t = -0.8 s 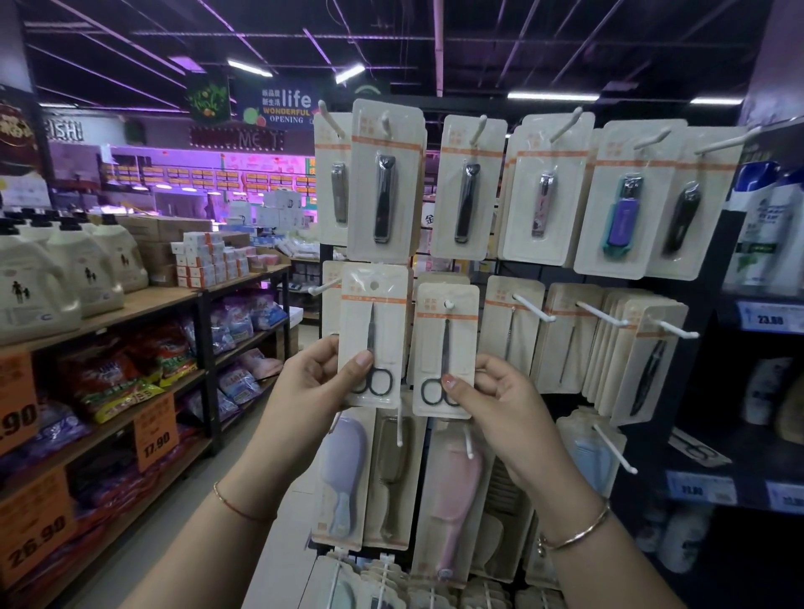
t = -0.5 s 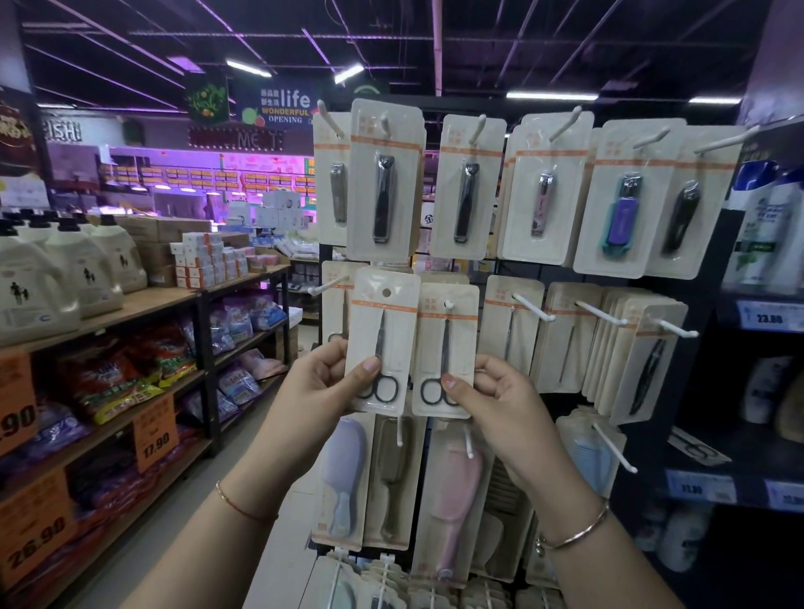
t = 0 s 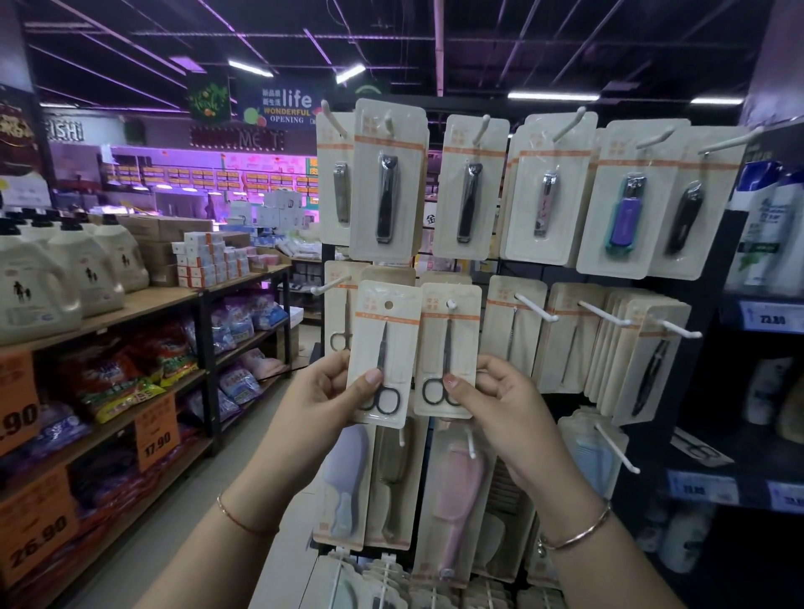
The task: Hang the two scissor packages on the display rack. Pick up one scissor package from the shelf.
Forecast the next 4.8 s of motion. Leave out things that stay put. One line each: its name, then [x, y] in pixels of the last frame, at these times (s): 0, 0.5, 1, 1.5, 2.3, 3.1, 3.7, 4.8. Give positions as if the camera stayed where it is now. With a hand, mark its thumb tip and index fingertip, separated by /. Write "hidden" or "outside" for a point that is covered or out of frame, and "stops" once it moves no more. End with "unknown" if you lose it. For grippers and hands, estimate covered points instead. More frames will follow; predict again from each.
packaged small scissors: [383, 353] [371, 351] [364, 349] [373, 339] [382, 325] stops
packaged small scissors: [447, 349] [446, 349] [445, 348] [445, 345] [443, 331] stops
packaged small scissors: [700, 447] [700, 447] [700, 447] [700, 447] [700, 447] [700, 447] [700, 447] [695, 429]
left hand: [376, 377]/[388, 358] [366, 373]/[377, 359] [358, 373]/[366, 358] [369, 356]/[375, 349] [380, 347]/[380, 349] [632, 464]/[610, 444] [778, 496]/[760, 492] [701, 474]/[687, 450]
right hand: [445, 378]/[444, 367] [442, 376]/[441, 367] [441, 378]/[440, 369] [443, 376]/[442, 365] [439, 358]/[448, 366] [661, 467]/[661, 452] outside [690, 444]/[691, 437]

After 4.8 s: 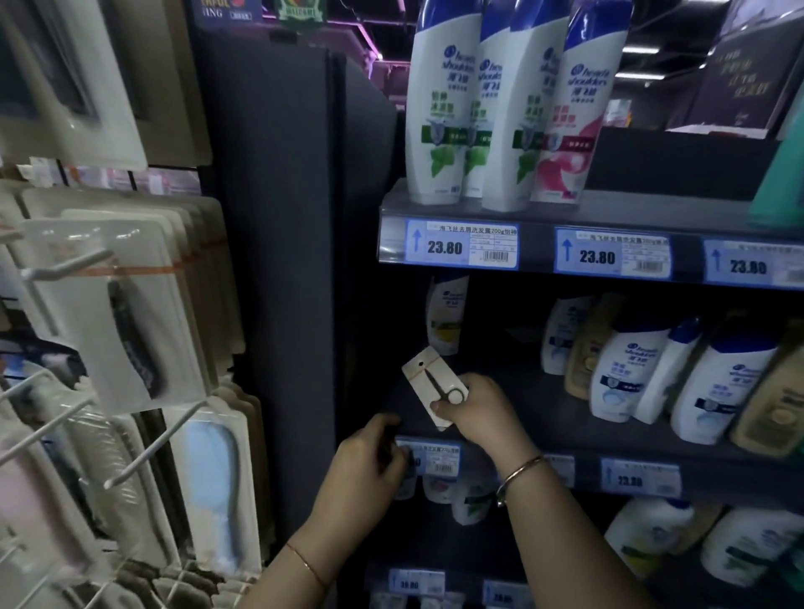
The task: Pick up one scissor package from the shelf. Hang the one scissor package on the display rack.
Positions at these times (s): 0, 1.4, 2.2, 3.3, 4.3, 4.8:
packaged small scissors: [436, 387] outside outside outside outside outside
left hand: [406, 445]/[404, 415] outside outside outside outside outside
right hand: [433, 404]/[446, 394] outside outside outside outside outside

